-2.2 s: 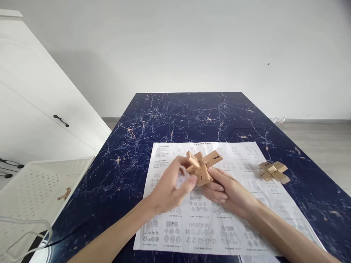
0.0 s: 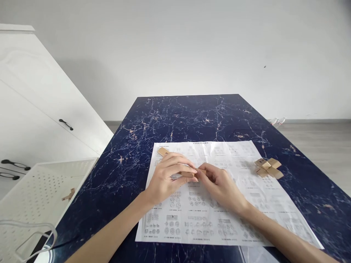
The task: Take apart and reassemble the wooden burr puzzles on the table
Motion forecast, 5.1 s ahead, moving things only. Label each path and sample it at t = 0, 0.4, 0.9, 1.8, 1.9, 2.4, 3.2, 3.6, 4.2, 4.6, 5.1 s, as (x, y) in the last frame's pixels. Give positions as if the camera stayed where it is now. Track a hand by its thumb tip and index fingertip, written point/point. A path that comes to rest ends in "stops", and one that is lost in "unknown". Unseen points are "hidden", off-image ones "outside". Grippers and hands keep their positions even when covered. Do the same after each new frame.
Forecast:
flat slotted wooden piece: (164, 153) (164, 153) (164, 153) (164, 153) (164, 153) (164, 153) (172, 162) (159, 154) (160, 150) (156, 150) (156, 150)
flat wooden piece with C-shaped notch: (186, 174) (188, 175) (189, 175) (159, 161) (158, 162) (162, 165) (158, 160) (147, 154) (146, 152) (150, 156) (150, 156)
flat slotted wooden piece: (202, 171) (201, 168) (199, 167) (193, 161) (191, 160) (179, 158) (180, 155) (166, 149) (167, 146) (163, 145) (163, 145)
left hand: (198, 180)/(199, 175) (197, 178)/(200, 173) (198, 178)/(201, 171) (158, 147)/(158, 148) (155, 148)/(155, 148) (159, 149)/(159, 147) (184, 167)/(187, 153) (172, 158)/(171, 148) (170, 158)/(167, 146) (176, 163)/(179, 154) (191, 183)/(198, 184)
right hand: (195, 171)/(203, 184) (198, 168)/(203, 180) (199, 166)/(206, 179) (201, 163)/(197, 159) (200, 167)/(196, 157) (199, 173)/(190, 161) (202, 166)/(198, 162) (202, 167)/(198, 164) (201, 168)/(196, 167) (250, 170)/(242, 164) (269, 177)/(271, 170)

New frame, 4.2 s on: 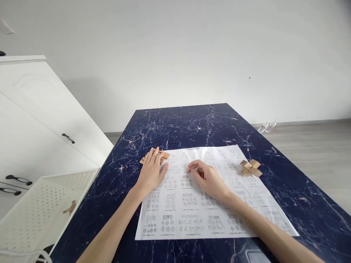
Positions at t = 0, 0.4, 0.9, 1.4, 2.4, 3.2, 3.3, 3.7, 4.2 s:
notched wooden block with circular mark: (248, 167) (248, 166) (246, 165) (231, 161) (180, 173) (183, 174) (184, 176) (184, 179) (185, 176)
notched wooden block: (253, 170) (251, 170) (250, 169) (233, 162) (181, 173) (184, 180) (185, 181) (187, 187) (185, 182)
notched wooden block: (251, 168) (251, 168) (249, 165) (230, 163) (180, 169) (184, 183) (185, 185) (184, 189) (185, 185)
left hand: (167, 165)/(164, 154) (171, 169)/(174, 161) (185, 186)/(190, 187) (186, 186)/(190, 184) (185, 180)/(184, 164) (193, 198)/(190, 168) (194, 202)/(192, 172) (190, 208)/(197, 178) (197, 201)/(192, 172)
right hand: (193, 172)/(189, 171) (231, 171)/(226, 167) (250, 177)/(253, 171) (239, 167)/(239, 165) (189, 178)/(187, 173) (182, 189)/(182, 192) (182, 191)/(183, 198) (187, 197)/(191, 206) (186, 188)/(187, 193)

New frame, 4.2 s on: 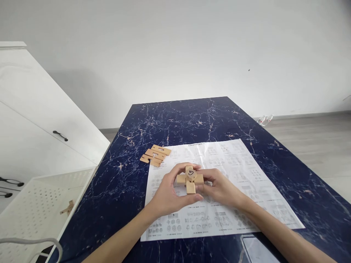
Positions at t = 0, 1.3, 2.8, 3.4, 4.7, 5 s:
notched wooden block with circular mark: (190, 173) (192, 174) (191, 173) (186, 167) (184, 182) (186, 192)
notched wooden block: (190, 179) (188, 176) (189, 177) (187, 173) (194, 175) (196, 160)
notched wooden block: (190, 183) (189, 178) (189, 179) (187, 175) (191, 175) (199, 161)
left hand: (205, 200)/(198, 169) (205, 193)/(192, 167) (201, 193)/(192, 168) (201, 186)/(192, 167) (187, 171)/(190, 201) (187, 170)/(192, 198)
right hand: (191, 185)/(193, 190) (195, 181)/(187, 179) (193, 182)/(191, 182) (195, 182)/(191, 180) (188, 189)/(190, 167) (195, 171)/(201, 156)

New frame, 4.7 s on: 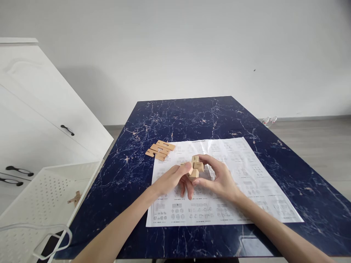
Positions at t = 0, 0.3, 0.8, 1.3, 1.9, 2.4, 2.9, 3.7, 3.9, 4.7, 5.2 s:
notched wooden block with circular mark: (190, 170) (191, 178) (185, 163) (161, 148) stops
notched wooden block: (197, 167) (200, 154) (202, 152) (202, 153) (199, 155) (196, 164) (195, 166) (199, 169) (199, 169) (194, 164) (197, 164)
notched wooden block: (195, 167) (203, 154) (205, 153) (204, 153) (201, 155) (195, 164) (196, 166) (197, 169) (197, 169) (198, 167) (200, 165)
left hand: (192, 162)/(193, 190) (192, 161)/(195, 188) (195, 170)/(184, 160) (170, 150)/(158, 147) (172, 152)/(166, 142) (187, 159)/(189, 168) (193, 164)/(187, 172) (193, 162)/(192, 174) (193, 162)/(192, 174) (190, 158)/(189, 170) (191, 159)/(190, 172)
right hand: (191, 180)/(194, 160) (198, 164)/(205, 150) (200, 159)/(207, 147) (199, 160)/(207, 148) (197, 163)/(202, 149) (193, 175)/(194, 153) (194, 175)/(193, 156) (192, 180)/(193, 157) (192, 181)/(193, 157) (195, 175)/(196, 155) (195, 178)/(200, 152)

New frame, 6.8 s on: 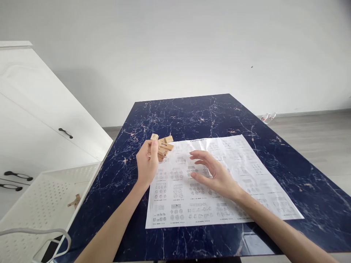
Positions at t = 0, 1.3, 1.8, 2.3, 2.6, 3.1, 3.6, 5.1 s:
notched wooden block: (155, 140) (144, 146) (148, 149) stops
notched wooden block: (165, 140) (167, 161) stops
left hand: (155, 141)/(158, 151) (148, 141)/(148, 152) (141, 141)/(147, 148) (161, 149)/(153, 163) (199, 192)/(185, 201) (201, 197)/(192, 204) (200, 197)/(192, 204) (171, 155)/(164, 148)
right hand: (192, 173)/(191, 156) (193, 171)/(191, 164) (193, 170)/(191, 164) (193, 168)/(191, 169) (193, 169)/(206, 180) stops

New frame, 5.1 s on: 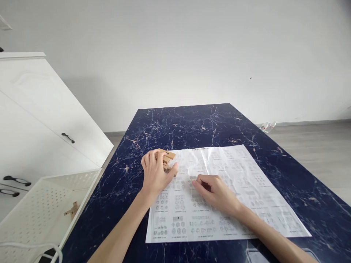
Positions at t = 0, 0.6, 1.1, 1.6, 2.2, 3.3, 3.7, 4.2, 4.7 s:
notched wooden block with circular mark: (165, 160) hidden hidden (159, 159) (159, 165) (161, 174) stops
notched wooden block: (170, 171) (171, 166) (172, 174) (170, 179) stops
left hand: (174, 163)/(168, 156) (174, 163)/(167, 169) (174, 163)/(168, 172) (154, 150)/(150, 164) (162, 160)/(156, 169) (172, 159)/(167, 158) (173, 154)/(167, 158) (174, 151)/(166, 158) (174, 149)/(168, 155)

